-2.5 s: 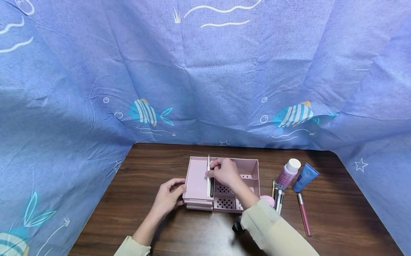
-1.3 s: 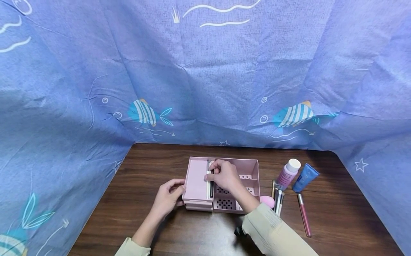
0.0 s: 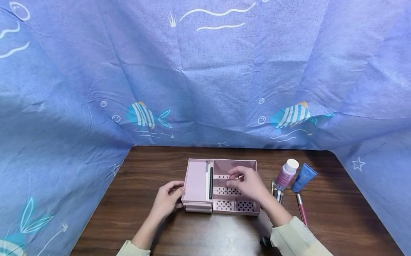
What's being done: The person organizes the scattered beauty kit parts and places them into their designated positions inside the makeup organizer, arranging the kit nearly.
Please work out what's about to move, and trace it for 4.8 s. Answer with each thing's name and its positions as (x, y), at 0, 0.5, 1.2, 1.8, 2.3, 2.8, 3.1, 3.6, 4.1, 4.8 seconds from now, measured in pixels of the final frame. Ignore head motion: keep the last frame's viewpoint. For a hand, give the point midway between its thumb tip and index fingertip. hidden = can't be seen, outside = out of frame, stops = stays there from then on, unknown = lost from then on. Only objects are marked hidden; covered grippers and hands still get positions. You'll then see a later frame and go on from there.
cream makeup brush with brown bristles: (276, 210) (276, 210) (276, 210) (276, 210) (276, 210) (276, 210) (278, 212) (281, 215) (282, 215) (270, 204)
right hand: (228, 180) (239, 182) (253, 185) (267, 190) (276, 196) (282, 202) (284, 203) (285, 203) (286, 202) (279, 195)

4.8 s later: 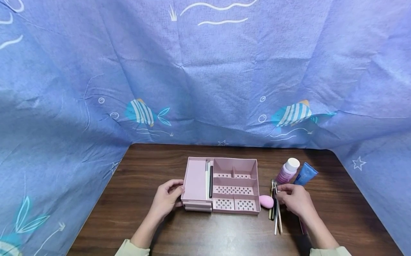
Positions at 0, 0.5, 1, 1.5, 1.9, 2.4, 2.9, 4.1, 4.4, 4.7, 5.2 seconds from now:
cream makeup brush with brown bristles: (278, 208) (273, 201) (261, 190) (243, 181) (230, 177) (215, 173) (207, 175) (204, 179) stops
right hand: (279, 194) (273, 188) (261, 178) (243, 168) (231, 165) (216, 161) (207, 164) (203, 169) (203, 169) (203, 171) (208, 175)

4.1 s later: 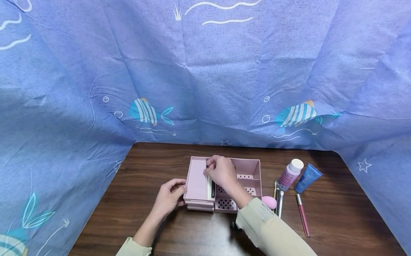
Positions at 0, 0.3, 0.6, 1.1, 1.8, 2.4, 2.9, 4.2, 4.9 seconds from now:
white makeup brush with white bristles: (281, 203) (281, 203) (281, 203) (281, 203) (281, 203) (281, 203) (281, 203) (283, 218) (283, 217)
right hand: (206, 169) (206, 169) (206, 171) (211, 175) (225, 178) (248, 179) (259, 184) (280, 200) (283, 205)

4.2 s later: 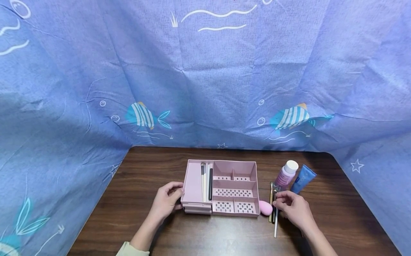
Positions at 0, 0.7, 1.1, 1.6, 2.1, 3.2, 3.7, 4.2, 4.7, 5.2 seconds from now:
white makeup brush with white bristles: (276, 213) (277, 214) (279, 214) (280, 213) (275, 203) (232, 180) (214, 175) (204, 176) (201, 179) (201, 181)
right hand: (276, 201) (279, 206) (280, 205) (283, 203) (277, 192) (233, 169) (215, 164) (204, 166) stops

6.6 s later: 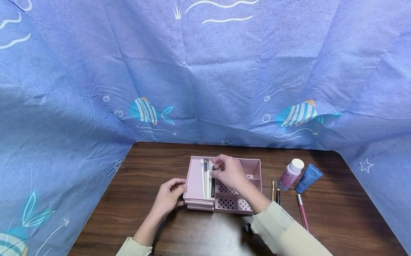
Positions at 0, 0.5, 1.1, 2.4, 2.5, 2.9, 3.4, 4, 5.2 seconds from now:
black makeup brush: (278, 197) (278, 197) (278, 197) (278, 197) (278, 197) (275, 205) (277, 204) (277, 204) (274, 202)
right hand: (212, 170) (228, 172) (250, 179) (273, 191) (275, 193) (278, 198) (279, 201) (282, 201) (284, 199)

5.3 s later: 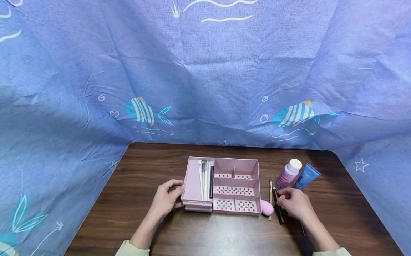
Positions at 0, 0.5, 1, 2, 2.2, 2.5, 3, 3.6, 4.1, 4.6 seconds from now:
black makeup brush: (278, 205) (278, 205) (279, 206) (272, 191) (268, 188) (259, 185) (247, 181) (232, 180) (217, 179) (204, 179)
right hand: (282, 200) (278, 202) (279, 202) (274, 187) (270, 184) (262, 180) (249, 176) (231, 176) (216, 175) (204, 172)

